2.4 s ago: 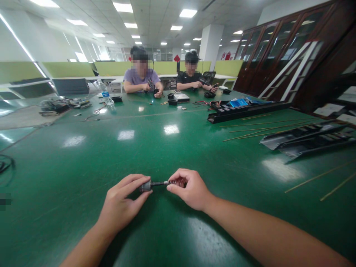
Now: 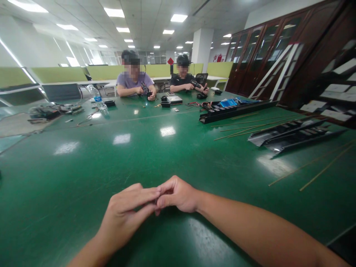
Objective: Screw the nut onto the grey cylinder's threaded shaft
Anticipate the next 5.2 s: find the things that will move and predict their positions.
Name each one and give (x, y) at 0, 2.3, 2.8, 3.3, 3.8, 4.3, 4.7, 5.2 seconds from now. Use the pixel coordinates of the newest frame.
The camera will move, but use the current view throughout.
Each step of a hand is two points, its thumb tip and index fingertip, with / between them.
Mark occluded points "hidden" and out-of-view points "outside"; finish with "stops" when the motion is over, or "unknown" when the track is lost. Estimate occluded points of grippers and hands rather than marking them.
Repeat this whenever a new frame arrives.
ribbed metal sleeve nut: hidden hidden (153, 181) (157, 185) (159, 186) stops
right hand: (156, 207)/(152, 205) (156, 197)/(153, 187) (161, 193)/(156, 173) (161, 195)/(155, 182) (159, 195)/(154, 184) (158, 195)/(152, 185) (157, 194)/(152, 187) (157, 193)/(153, 188)

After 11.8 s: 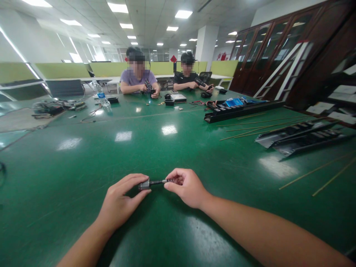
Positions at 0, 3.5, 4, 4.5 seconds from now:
right hand: (165, 186)/(166, 183) (162, 218)/(154, 207) (161, 219)/(154, 208) (163, 200)/(158, 189)

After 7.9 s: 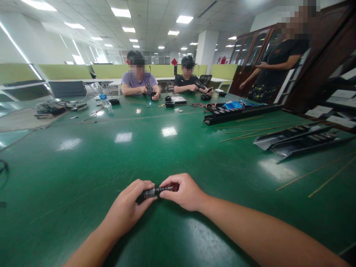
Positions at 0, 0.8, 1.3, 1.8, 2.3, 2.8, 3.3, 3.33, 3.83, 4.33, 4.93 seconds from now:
grey cylinder with shaft: (149, 193) (148, 192) (146, 191) (145, 190) (145, 189) (144, 189) (143, 188) (143, 188) (142, 188) (142, 187) hidden
ribbed metal sleeve nut: (165, 189) (164, 188) (165, 187) (167, 184) (168, 184) (170, 183) (171, 181) (171, 181) (171, 182) (171, 181) hidden
left hand: (153, 198)/(154, 189) (152, 197)/(152, 188) (150, 196)/(151, 186) (149, 195)/(150, 185) (149, 195)/(149, 185) (147, 193)/(147, 184) stops
right hand: (160, 195)/(159, 191) (160, 194)/(159, 189) (160, 192)/(160, 188) (161, 190)/(161, 187) (162, 189)/(162, 186) stops

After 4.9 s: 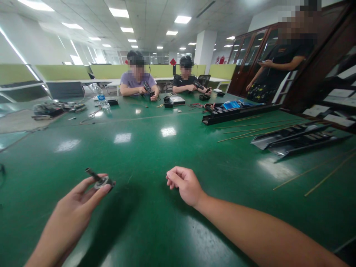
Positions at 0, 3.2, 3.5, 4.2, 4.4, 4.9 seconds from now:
grey cylinder with shaft: hidden hidden (126, 186) (147, 188) (148, 189) (150, 189)
right hand: (167, 172)/(168, 180) (156, 213)/(151, 203) (163, 188)/(160, 183) (165, 192)/(159, 177) (163, 194)/(159, 180) (161, 195)/(157, 184)

